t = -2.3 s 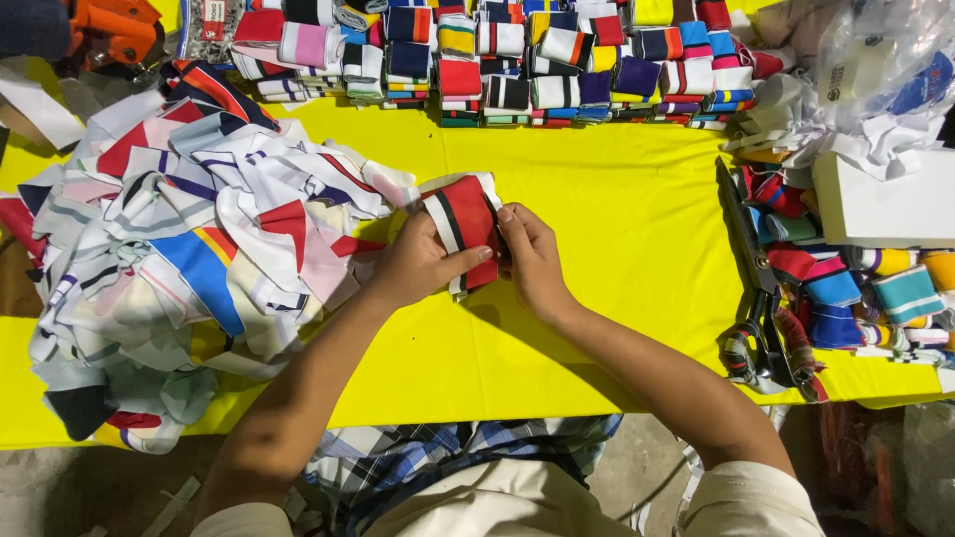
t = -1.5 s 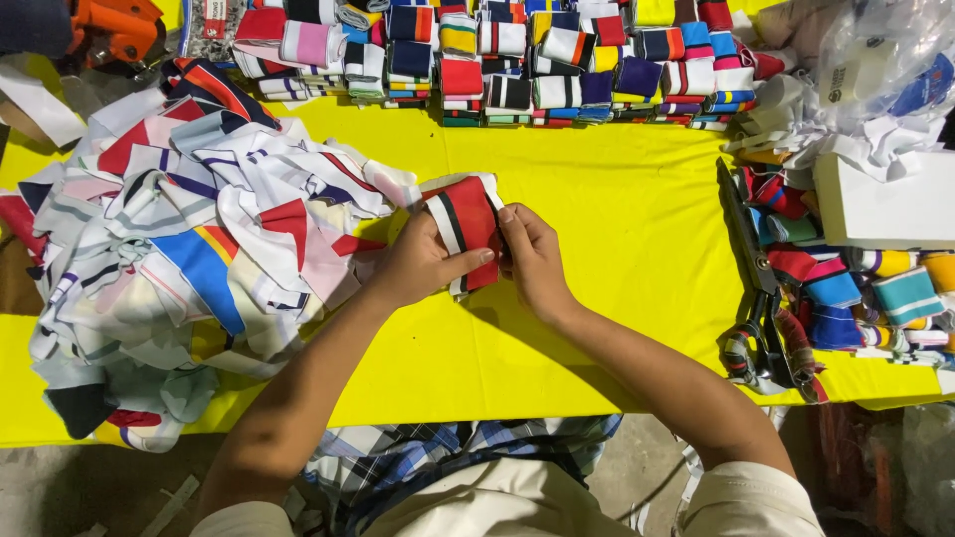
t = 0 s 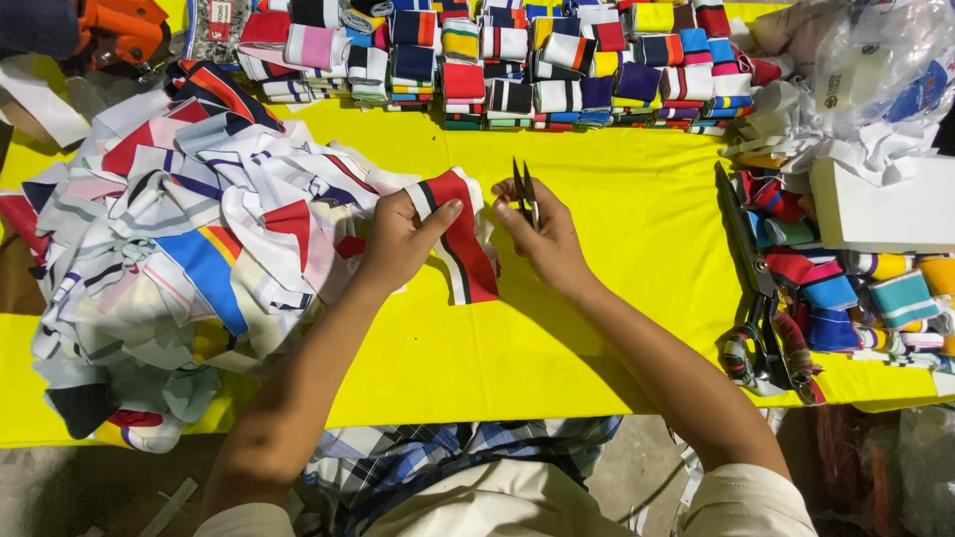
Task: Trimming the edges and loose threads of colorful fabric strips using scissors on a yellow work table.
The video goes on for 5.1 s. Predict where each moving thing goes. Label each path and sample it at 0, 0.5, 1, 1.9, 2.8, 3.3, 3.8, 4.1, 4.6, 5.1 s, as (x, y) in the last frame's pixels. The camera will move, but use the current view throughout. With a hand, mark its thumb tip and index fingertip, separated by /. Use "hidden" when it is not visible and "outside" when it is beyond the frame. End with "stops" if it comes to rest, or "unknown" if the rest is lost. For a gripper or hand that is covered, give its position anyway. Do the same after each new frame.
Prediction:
red fabric strip with black and white stripes: (458, 231) (444, 215) (451, 218) (455, 217) (456, 218) (458, 219) (457, 217) (455, 215) (442, 210) (433, 219)
small black thread snips: (525, 198) (488, 241) (486, 229) (491, 233) stops
left hand: (456, 204)/(463, 209) (435, 198)/(426, 175) (457, 214)/(447, 185) (470, 224)/(462, 196) (473, 220)/(469, 193) (478, 224)/(476, 197) (471, 228)/(465, 194) (472, 227)/(464, 191) (442, 196)/(429, 165) (406, 168)/(406, 156)
right hand: (497, 204)/(493, 192) (493, 216)/(465, 237) (496, 215)/(490, 256) (496, 220)/(481, 250) (497, 218)/(487, 251) (498, 217)/(489, 253) (498, 222)/(489, 252) (500, 223)/(487, 250) (490, 224)/(485, 255) (498, 223)/(506, 252)

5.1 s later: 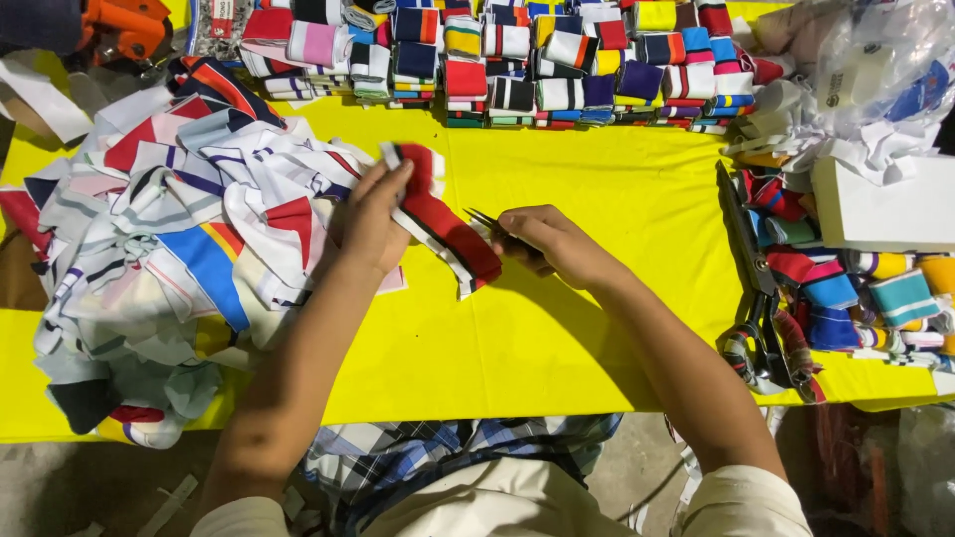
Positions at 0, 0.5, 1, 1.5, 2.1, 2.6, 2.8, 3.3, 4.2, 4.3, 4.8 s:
red fabric strip with black and white stripes: (434, 218) (443, 214) (451, 217) (455, 226) (455, 218) stops
left hand: (408, 167)/(408, 154) (440, 189)/(426, 164) (455, 196)/(435, 166) (461, 199)/(444, 193) (463, 210)/(443, 183) (472, 220)/(453, 189) stops
right hand: (500, 222)/(508, 251) (489, 227)/(496, 254) (491, 226)/(486, 256) (492, 223)/(489, 255) (496, 221)/(487, 251) (496, 221)/(495, 251) stops

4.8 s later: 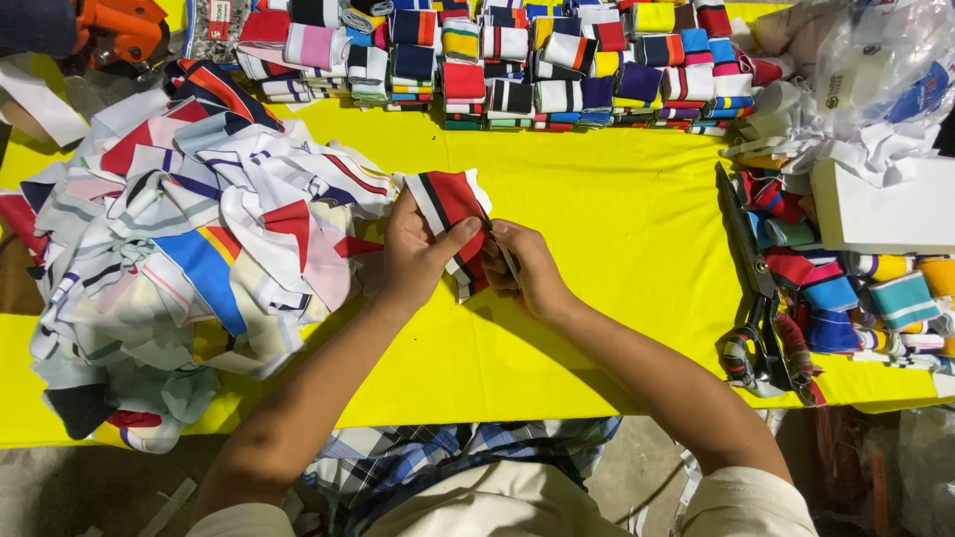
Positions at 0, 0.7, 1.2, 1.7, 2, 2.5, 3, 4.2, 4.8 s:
left hand: (471, 225)/(449, 189) (476, 226)/(452, 187) (472, 228)/(448, 187) (473, 227)/(449, 187) (474, 228)/(450, 188) (465, 216)/(435, 178) (404, 176)/(409, 177) (465, 223)/(456, 196) (470, 226)/(460, 199)

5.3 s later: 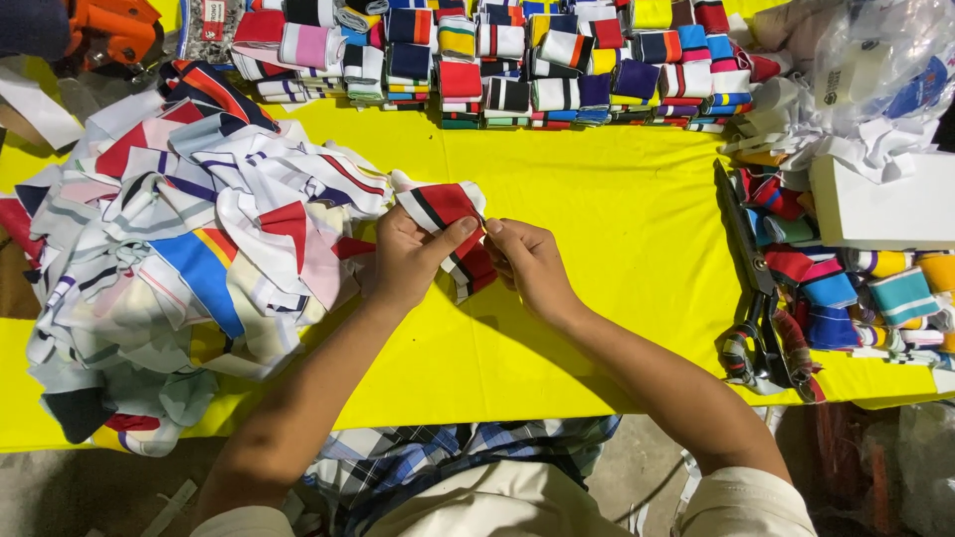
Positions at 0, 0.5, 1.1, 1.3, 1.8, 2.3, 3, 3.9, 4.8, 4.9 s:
red fabric strip with black and white stripes: (454, 228) (458, 227) (457, 222) (458, 224) (466, 227) (465, 224) (464, 225) (467, 227) stops
left hand: (470, 225)/(458, 199) (477, 233)/(465, 203) (469, 230)/(457, 197) (472, 232)/(462, 199) (485, 243)/(475, 209) (481, 233)/(472, 207) (480, 236)/(471, 208) (488, 240)/(477, 212) (491, 248)/(480, 212) (491, 249)/(481, 213)

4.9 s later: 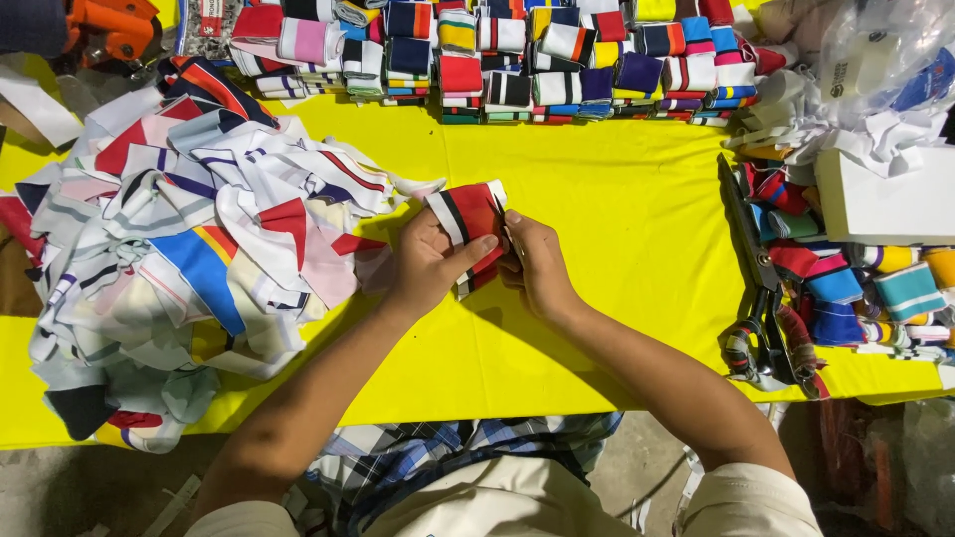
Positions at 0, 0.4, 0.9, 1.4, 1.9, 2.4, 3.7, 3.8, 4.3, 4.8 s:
red fabric strip with black and white stripes: (473, 225) (476, 224) (477, 222) (480, 225) (480, 224) (480, 224) (445, 201) (448, 204) (483, 240) (433, 171)
small black thread snips: (507, 234) (510, 234) (512, 233) (513, 232) (516, 236) (516, 236) (543, 204) (559, 193) (567, 162) (661, 115)
left hand: (492, 245)/(482, 209) (495, 252)/(482, 209) (500, 256)/(486, 211) (506, 249)/(496, 212) (503, 258)/(492, 219) (505, 256)/(494, 218) (460, 209)/(436, 162) (455, 209)/(430, 159) (470, 210)/(475, 228) (382, 85)/(389, 127)
right hand: (506, 212)/(504, 251) (506, 212)/(508, 249) (508, 210)/(512, 249) (507, 208)/(512, 247) (513, 211)/(512, 244) (512, 209)/(511, 245) (519, 194)/(523, 225) (540, 190)/(543, 198) (531, 169)/(530, 165) (621, 130)/(612, 131)

